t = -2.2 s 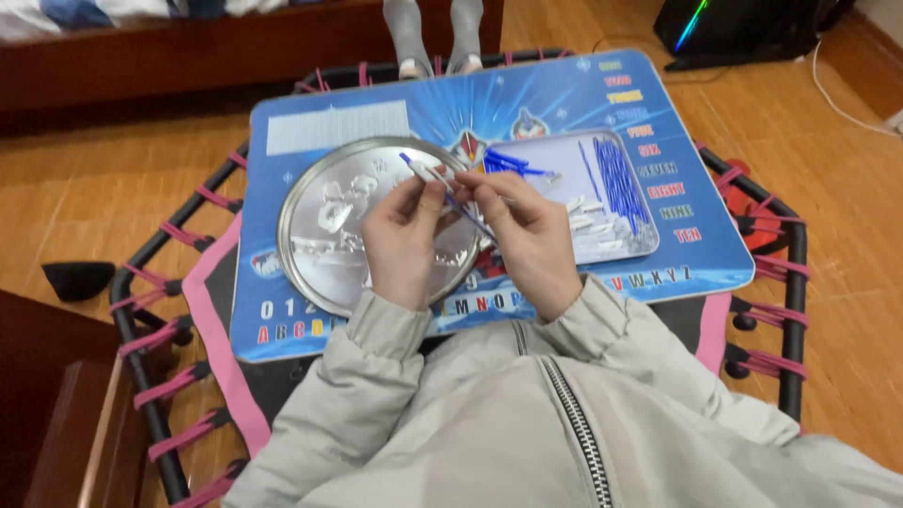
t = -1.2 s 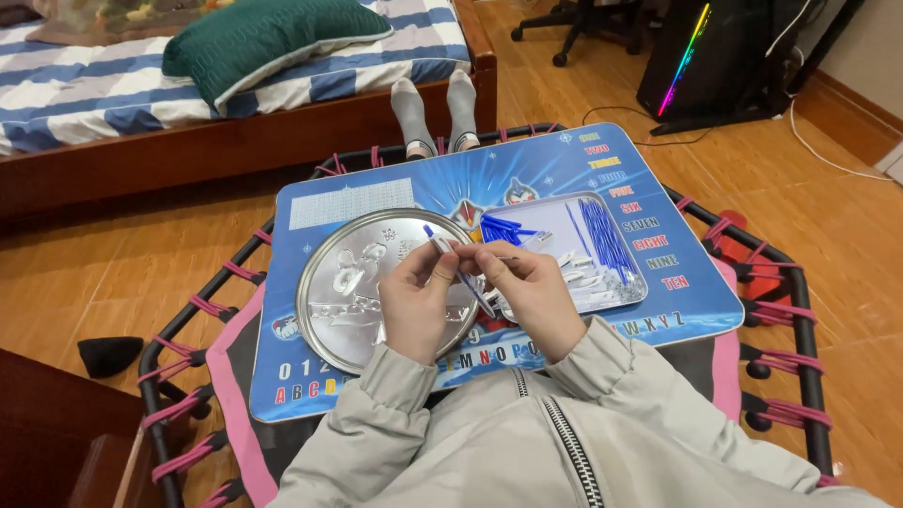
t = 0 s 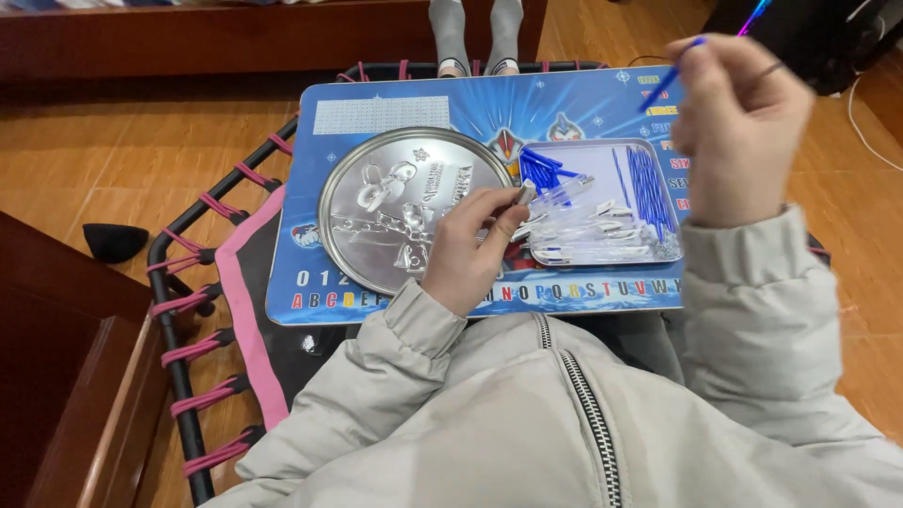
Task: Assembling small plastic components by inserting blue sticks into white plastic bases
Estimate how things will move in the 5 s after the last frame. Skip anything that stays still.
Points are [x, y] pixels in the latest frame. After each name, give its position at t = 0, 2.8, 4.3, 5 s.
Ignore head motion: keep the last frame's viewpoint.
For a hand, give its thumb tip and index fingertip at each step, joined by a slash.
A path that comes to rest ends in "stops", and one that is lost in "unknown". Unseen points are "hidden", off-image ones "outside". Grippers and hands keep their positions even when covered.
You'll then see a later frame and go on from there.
clear pen barrel with white clip: [521, 198] [355, 194] [626, 28] [555, 215]
thin blue ink refill: hidden hidden [540, 127] [489, 128]
left hand: [523, 215]/[527, 198] [361, 162]/[423, 132] [510, 190]/[516, 182] [476, 174]/[482, 166]
right hand: [695, 56]/[681, 56] [822, 125]/[731, 69] outside [564, 222]/[558, 213]

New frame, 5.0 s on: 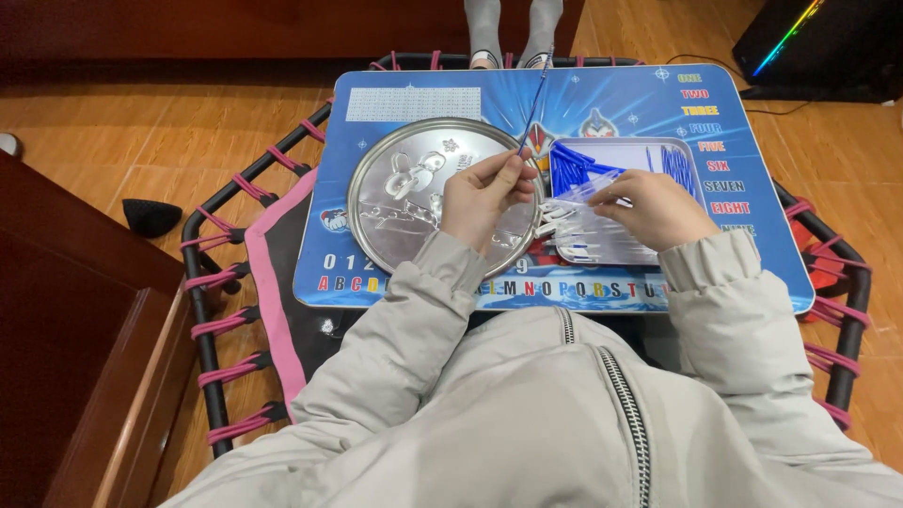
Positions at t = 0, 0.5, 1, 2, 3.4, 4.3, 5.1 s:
thin blue ink refill: [533, 113] [533, 103] [588, 125] [582, 123] hidden hidden hidden
left hand: [518, 157]/[524, 150] [517, 155]/[522, 149] [546, 177]/[548, 168] [537, 178]/[546, 167] [557, 187]/[570, 181] [541, 188]/[556, 183] [524, 185]/[541, 180]
right hand: [602, 209]/[595, 201] [609, 221]/[600, 207] [624, 112]/[606, 98] [691, 235]/[698, 233] [668, 179]/[682, 187] [714, 152]/[703, 158] [726, 190]/[743, 173]

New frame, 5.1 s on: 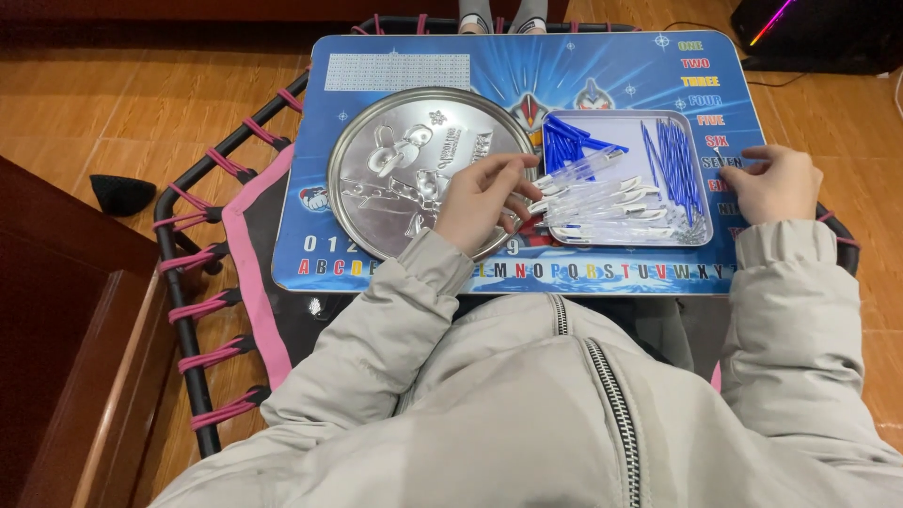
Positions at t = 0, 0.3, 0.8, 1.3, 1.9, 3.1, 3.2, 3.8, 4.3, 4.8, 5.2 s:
left hand: [517, 168]/[535, 162] [523, 154]/[523, 188] [546, 118]/[534, 72] [644, 206]/[630, 127] [506, 94]/[501, 26] [579, 504]/[706, 437] outside [578, 428]/[712, 369] [548, 174]/[559, 178] [539, 171]/[554, 175] [534, 161]/[535, 141]
right hand: [729, 175]/[748, 156] [769, 140]/[761, 130] [548, 152]/[544, 117] [670, 71]/[645, 14] [713, 86]/[655, 6] [563, 192]/[565, 159] [564, 189]/[567, 161] [563, 190]/[564, 165] [565, 194]/[564, 178] [561, 193]/[563, 177] [574, 143]/[572, 131]

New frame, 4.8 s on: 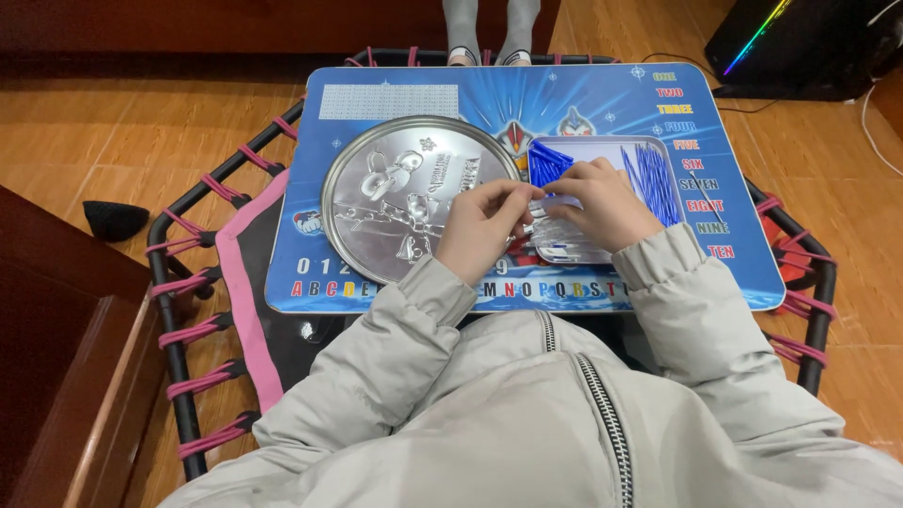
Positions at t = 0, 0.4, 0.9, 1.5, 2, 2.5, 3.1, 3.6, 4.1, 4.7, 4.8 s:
clear pen barrel with white clip: hidden [543, 157] [557, 178] [525, 140] [511, 177] [522, 206] [517, 220] [509, 221] [508, 222] [507, 218] [506, 199]
left hand: [526, 193]/[540, 196] [520, 183]/[521, 165] [545, 201]/[541, 183] [502, 188]/[500, 167] [501, 187]/[500, 164] [521, 196]/[516, 188] [531, 201]/[530, 196] [524, 191]/[538, 192] [526, 191]/[540, 191] [520, 189]/[530, 169] [517, 187]/[524, 151]
right hand: [548, 212]/[549, 198] [558, 166]/[556, 155] [586, 157]/[576, 149] [665, 240]/[676, 237] [663, 243]/[667, 238] [669, 240]/[672, 237] [665, 243]/[677, 238] [671, 228]/[681, 230] [666, 232]/[674, 232] [664, 238]/[674, 233] [669, 231]/[678, 227]

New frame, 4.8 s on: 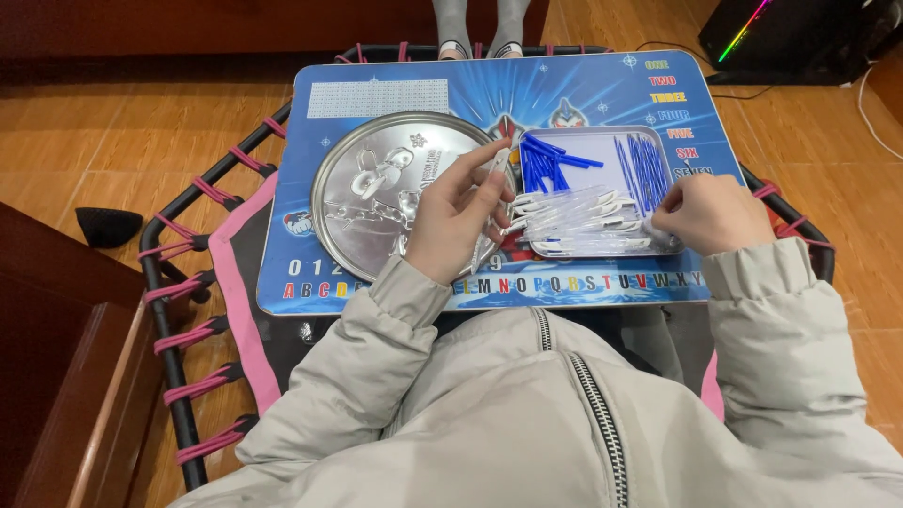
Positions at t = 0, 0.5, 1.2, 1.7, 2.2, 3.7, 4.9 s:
clear pen barrel with white clip: [492, 195] [516, 156] [491, 148] [486, 139] [492, 150] [502, 164] [502, 161]
left hand: [503, 182]/[510, 145] [537, 160]/[544, 136] [513, 146]/[509, 128] [513, 136]/[504, 130] [515, 153]/[512, 132] [528, 167]/[527, 148] [528, 164]/[531, 144]
right hand: [661, 223]/[671, 218] [588, 155]/[583, 144] [528, 133]/[520, 138] [513, 110]/[509, 120] [525, 122]/[521, 148] [619, 178]/[653, 187] [591, 115]/[574, 103]

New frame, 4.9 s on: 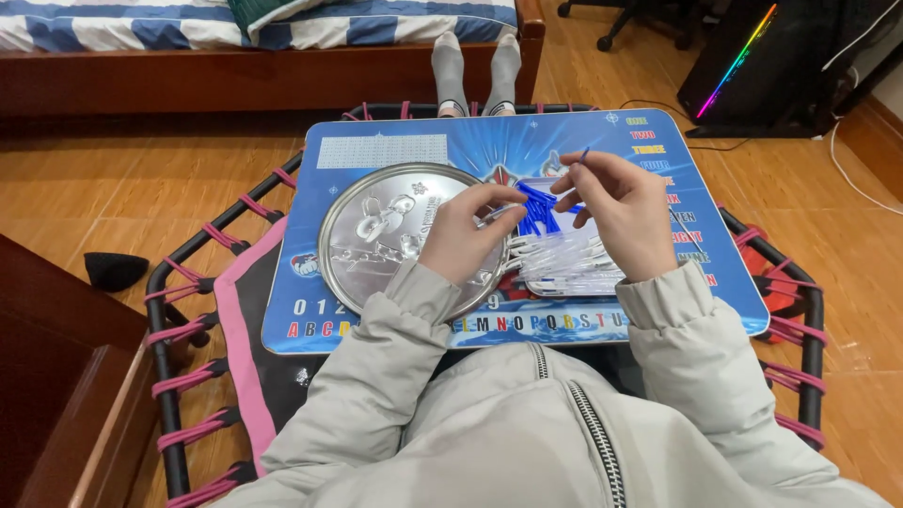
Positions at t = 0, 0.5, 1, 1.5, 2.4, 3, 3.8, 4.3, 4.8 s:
blue plastic pen plunger: hidden hidden hidden hidden hidden [553, 215] [526, 188] stops
left hand: [524, 213]/[526, 196] [524, 220]/[524, 210] [519, 221]/[520, 209] [517, 218]/[516, 206] [517, 210]/[519, 197] [518, 215]/[520, 200] [508, 201]/[509, 188] [517, 211]/[515, 197] [515, 208]/[514, 196]
right hand: [577, 172]/[562, 162] [585, 165]/[612, 122] [570, 170]/[605, 133] [573, 171]/[605, 138] [553, 184]/[557, 187] [553, 219]/[564, 217] [536, 196]/[527, 172] [532, 196]/[530, 186] [533, 197]/[532, 179]

